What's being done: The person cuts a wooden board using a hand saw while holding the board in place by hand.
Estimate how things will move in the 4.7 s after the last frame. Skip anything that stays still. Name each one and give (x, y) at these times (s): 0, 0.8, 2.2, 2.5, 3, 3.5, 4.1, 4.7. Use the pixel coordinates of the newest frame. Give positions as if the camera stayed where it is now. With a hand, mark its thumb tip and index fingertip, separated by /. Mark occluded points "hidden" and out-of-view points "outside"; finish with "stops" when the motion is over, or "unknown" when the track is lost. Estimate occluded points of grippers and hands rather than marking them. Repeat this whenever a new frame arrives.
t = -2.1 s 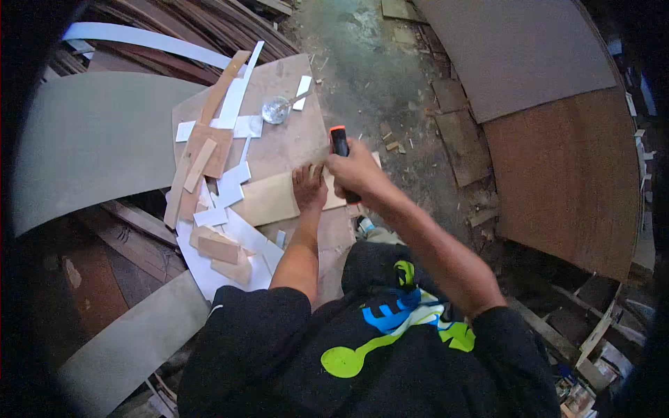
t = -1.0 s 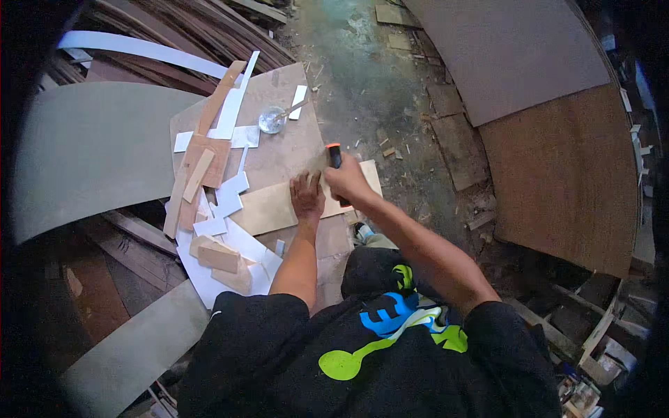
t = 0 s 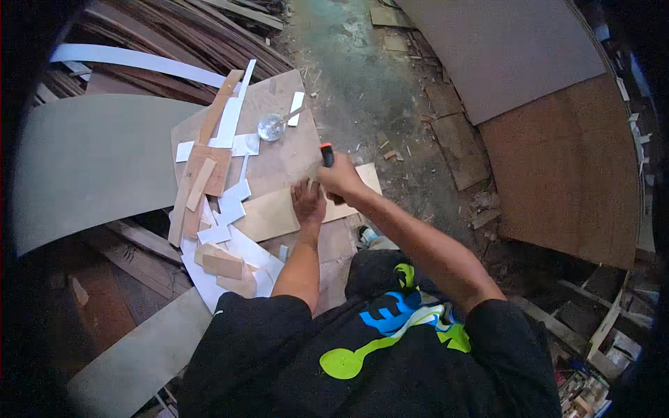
left hand: (317, 192)/(316, 181) (313, 192)/(310, 180) (310, 187)/(308, 177) (324, 194)/(310, 176) (336, 209)/(312, 175) (320, 223)/(304, 178) (321, 225)/(305, 185) (318, 195)/(304, 175)
right hand: (321, 173)/(323, 168) (317, 167)/(319, 165) (308, 139)/(312, 143) (310, 147)/(313, 150) (311, 150)/(314, 152) (313, 151)/(319, 151) (321, 161)/(327, 165) (300, 134)/(305, 136)

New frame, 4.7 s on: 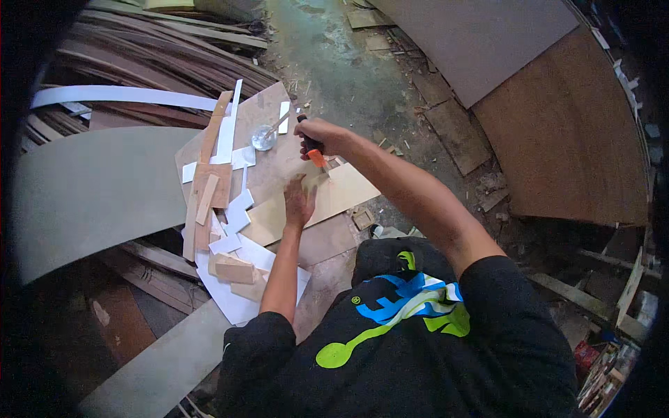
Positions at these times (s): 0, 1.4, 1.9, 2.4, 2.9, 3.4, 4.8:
hand saw with black and orange handle: (316, 156) (318, 154) (326, 163) (319, 162) (330, 157) (318, 163) (323, 151)
right hand: (292, 133)/(298, 135) (294, 135)/(299, 133) (308, 148)/(312, 148) (311, 162)/(313, 162) (313, 161)/(316, 160) (311, 164)/(313, 165) (315, 154)/(317, 151)

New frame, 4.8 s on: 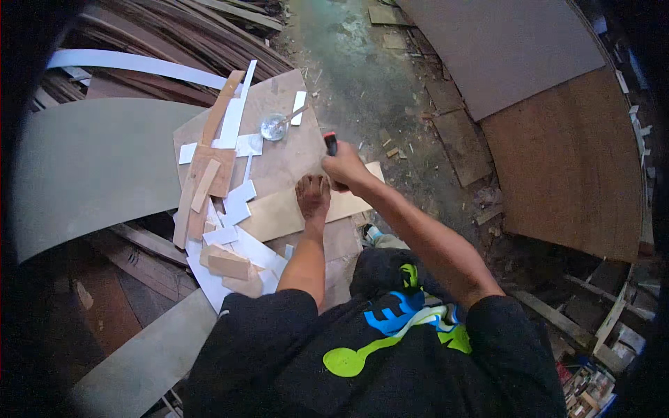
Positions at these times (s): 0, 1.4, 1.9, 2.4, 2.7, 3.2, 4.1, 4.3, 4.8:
hand saw with black and orange handle: (333, 155) (336, 159) (338, 166) (329, 155) (327, 155) (332, 166) (333, 162) (331, 162) (334, 170)
right hand: (324, 157)/(327, 154) (330, 165)/(332, 163) (330, 180)/(332, 177) (311, 131)/(315, 135) (306, 133)/(311, 137) (317, 154)/(321, 156) (320, 159)/(324, 162) (320, 158)/(323, 161) (322, 163)/(326, 166)

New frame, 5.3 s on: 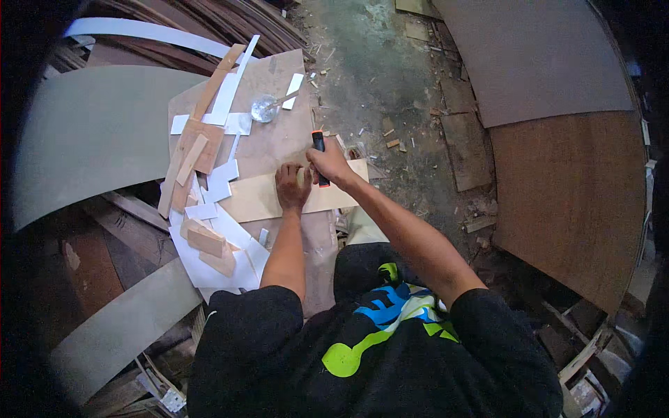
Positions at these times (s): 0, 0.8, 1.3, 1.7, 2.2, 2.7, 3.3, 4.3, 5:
right hand: (309, 151)/(312, 154) (313, 149)/(316, 150) (309, 158)/(313, 154) (311, 166)/(315, 161) (314, 163)/(319, 161) (311, 164)/(314, 161) (307, 161)/(308, 160) (313, 179)/(318, 178) (310, 169)/(315, 168)

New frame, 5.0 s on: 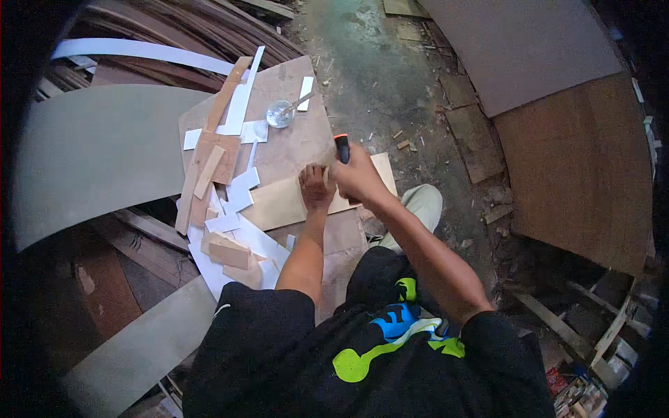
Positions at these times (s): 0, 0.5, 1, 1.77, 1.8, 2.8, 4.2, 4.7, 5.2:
hand saw with black and orange handle: (343, 152) (351, 157) (345, 162) (349, 157) (347, 156) (344, 175) (348, 167) (354, 181) (350, 174)
right hand: (337, 165)/(341, 165) (339, 175)/(342, 175) (341, 176)/(344, 175) (340, 169)/(344, 167) (339, 173)/(343, 171) (340, 194)/(343, 190) (344, 193)/(347, 188) (348, 211)/(352, 204) (349, 204)/(354, 199)

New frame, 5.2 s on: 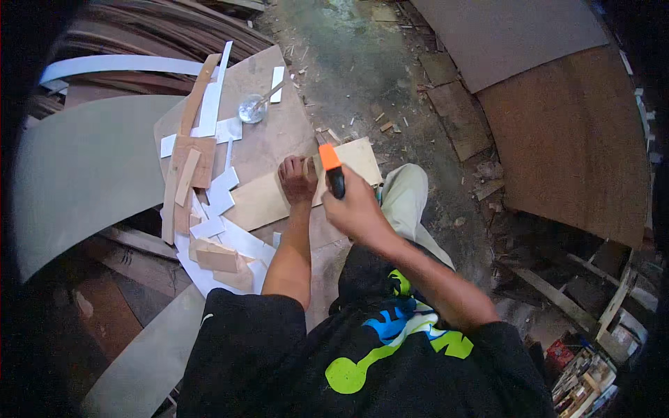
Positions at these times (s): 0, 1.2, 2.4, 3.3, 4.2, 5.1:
hand saw with black and orange handle: (329, 158) (302, 113) (321, 135) (323, 139) (327, 127) (328, 128)
right hand: (332, 189)/(336, 184) (272, 78)/(279, 82) (307, 132)/(313, 134) (314, 139)/(318, 139) (311, 134)/(313, 131) (315, 144)/(318, 140)

